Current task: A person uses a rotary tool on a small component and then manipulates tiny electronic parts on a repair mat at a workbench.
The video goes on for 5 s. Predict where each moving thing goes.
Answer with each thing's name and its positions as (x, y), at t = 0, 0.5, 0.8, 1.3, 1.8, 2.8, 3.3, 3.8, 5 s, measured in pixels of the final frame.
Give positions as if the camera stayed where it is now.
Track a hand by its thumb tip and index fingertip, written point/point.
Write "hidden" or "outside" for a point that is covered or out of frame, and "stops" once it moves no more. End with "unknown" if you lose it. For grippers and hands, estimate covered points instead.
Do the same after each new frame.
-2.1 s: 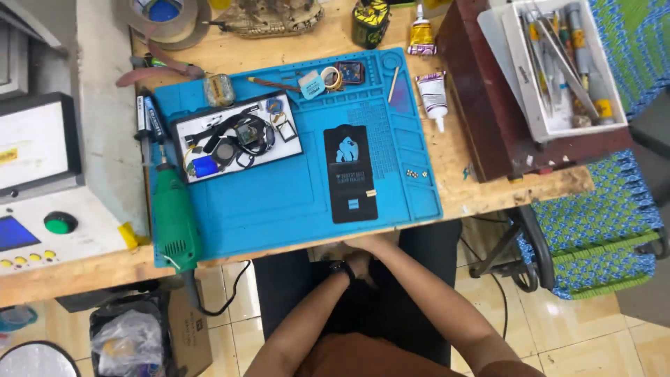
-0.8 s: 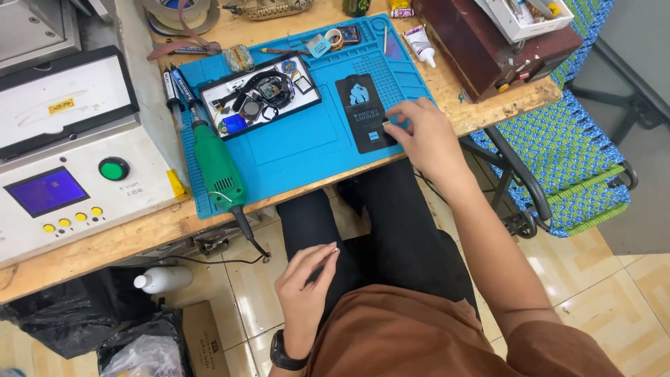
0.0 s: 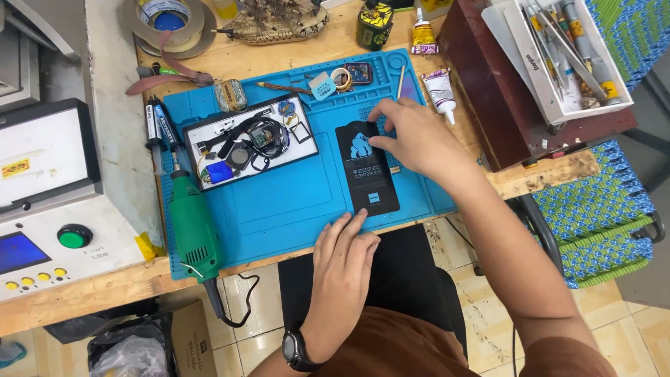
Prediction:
black glass screen protector: (366, 168) (367, 165) (373, 137) (363, 117) (348, 121) stops
small gold double cylinder: (395, 170) (395, 170) (395, 170) (395, 170) (392, 170) (353, 170) stops
double-edge razor blade: hidden hidden hidden hidden hidden hidden hidden (277, 104) (275, 83)
left hand: (372, 250)/(376, 242) (375, 252)/(377, 249) (372, 251)/(374, 244) (357, 211)/(359, 204) (355, 208)/(358, 201) (353, 209)/(354, 202) (350, 211)/(352, 203) (355, 214)/(356, 209) (354, 203)/(355, 200)
right hand: (374, 141)/(373, 123) (368, 142)/(375, 115) (390, 102)/(382, 85) (410, 97)/(421, 77) (401, 172)/(397, 164) (338, 142)/(337, 141) (311, 158)/(305, 138) (308, 178)/(306, 175) (288, 86)/(283, 79)

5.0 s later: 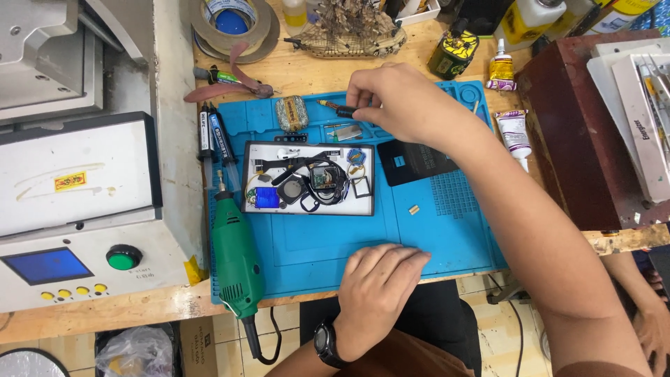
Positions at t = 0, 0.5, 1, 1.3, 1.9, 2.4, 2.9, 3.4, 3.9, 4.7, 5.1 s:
double-edge razor blade: (349, 112) (344, 133) (342, 132) (344, 132) (343, 133) (343, 135) (343, 134) (344, 135) (351, 119) (327, 133) (329, 132)
left hand: (424, 258)/(426, 256) (425, 260)/(426, 255) (424, 262)/(425, 256) (424, 261)/(425, 257) (420, 259)/(422, 256) (419, 261)/(422, 257) (419, 259)/(420, 257) (419, 259)/(421, 257) (419, 260)/(421, 257) (415, 264)/(415, 262) (416, 267)/(414, 260)
right hand: (359, 115)/(356, 108) (361, 121)/(354, 126) (361, 134)/(363, 126) (366, 134)/(364, 122) (362, 125)/(368, 122) (362, 124)/(362, 118) (363, 130)/(362, 122) (361, 134)/(362, 123) (366, 121)/(359, 117) (340, 142)/(333, 138) (342, 140)/(341, 137)

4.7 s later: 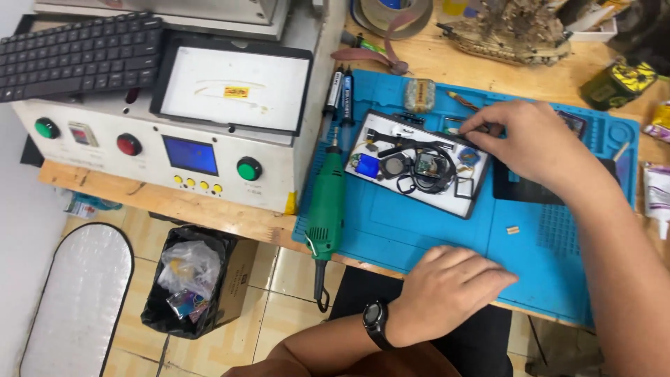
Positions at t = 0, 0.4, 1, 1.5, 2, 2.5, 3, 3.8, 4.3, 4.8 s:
narrow dark blade piece: hidden hidden hidden hidden (531, 116) (557, 240) (570, 252) (535, 257) (536, 257) (540, 254)
tiny metallic component: hidden hidden hidden hidden hidden (523, 278) (540, 266) (536, 257) stops
left hand: (509, 281)/(511, 280) (508, 285)/(508, 277) (507, 281)/(510, 279) (513, 280)/(515, 279) (515, 278)/(517, 278) (522, 278)/(525, 277) (538, 268)/(553, 267) (533, 262)/(546, 237) (534, 260)/(552, 239) (537, 261)/(550, 242)
right hand: (469, 138)/(460, 132) (470, 137)/(468, 134) (474, 144)/(471, 142) (482, 132)/(480, 132) (517, 116)/(508, 111) (560, 249)/(555, 241) (573, 255)/(574, 242) (553, 265)/(542, 256) stops

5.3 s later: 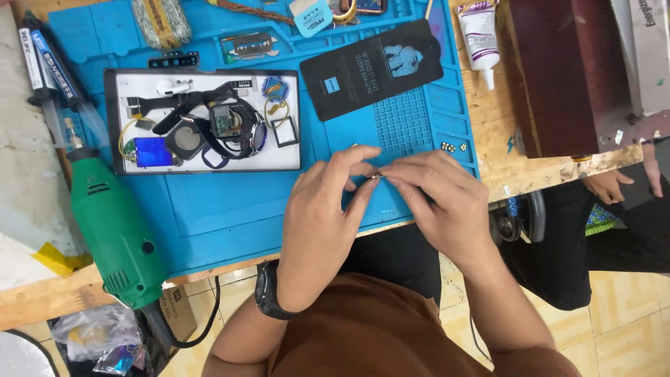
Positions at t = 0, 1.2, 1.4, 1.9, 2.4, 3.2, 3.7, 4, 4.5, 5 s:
tiny metallic component: (375, 177) (374, 173) (374, 172) (373, 167) (375, 163) stops
left hand: (374, 184)/(378, 151) (373, 178)/(377, 152) (375, 180)/(377, 152) (373, 173)/(380, 149) (368, 171)/(374, 145) (367, 166)/(372, 143) stops

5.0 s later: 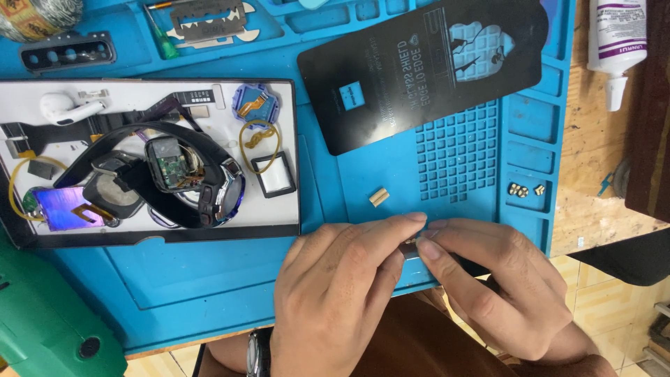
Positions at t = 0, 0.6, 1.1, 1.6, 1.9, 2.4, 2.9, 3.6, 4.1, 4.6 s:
left hand: (397, 242)/(414, 220) (396, 241)/(412, 217) (393, 235)/(409, 212) (401, 233)/(405, 209) (396, 234)/(407, 209) (394, 235)/(407, 207) (392, 237)/(405, 208) (394, 239)/(404, 211) stops
right hand: (443, 254)/(424, 247) (442, 253)/(426, 245) (458, 287)/(428, 248) (435, 254)/(437, 244) (434, 250)/(434, 241) (434, 248)/(427, 239) (436, 244)/(424, 241) (443, 242)/(424, 244) (444, 258)/(420, 245) (441, 253)/(417, 238)

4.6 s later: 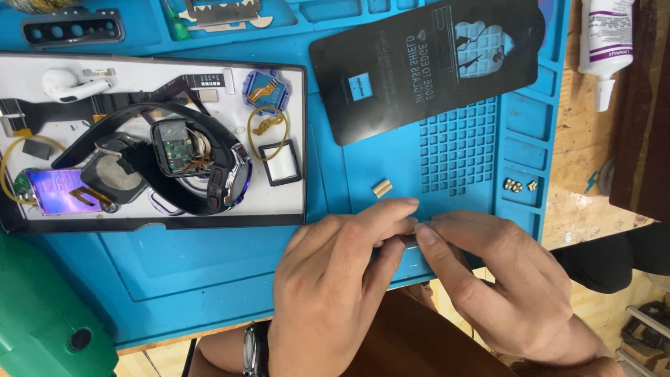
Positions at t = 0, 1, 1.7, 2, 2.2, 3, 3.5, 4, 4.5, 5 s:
left hand: (399, 232)/(407, 204) (396, 237)/(405, 207) (394, 239)/(404, 212) (395, 238)/(407, 213) (401, 243)/(401, 211) (398, 243)/(397, 214) (397, 241)/(397, 224) (400, 243)/(396, 226) (393, 240)/(391, 228) (398, 241)/(391, 231)
right hand: (446, 244)/(422, 229) (451, 246)/(422, 231) (445, 257)/(418, 235) (446, 254)/(417, 233) (447, 236)/(424, 234) (441, 243)/(424, 238) (434, 238)/(419, 236) (430, 236)/(417, 235) (435, 244)/(423, 238) (436, 234)/(419, 230)

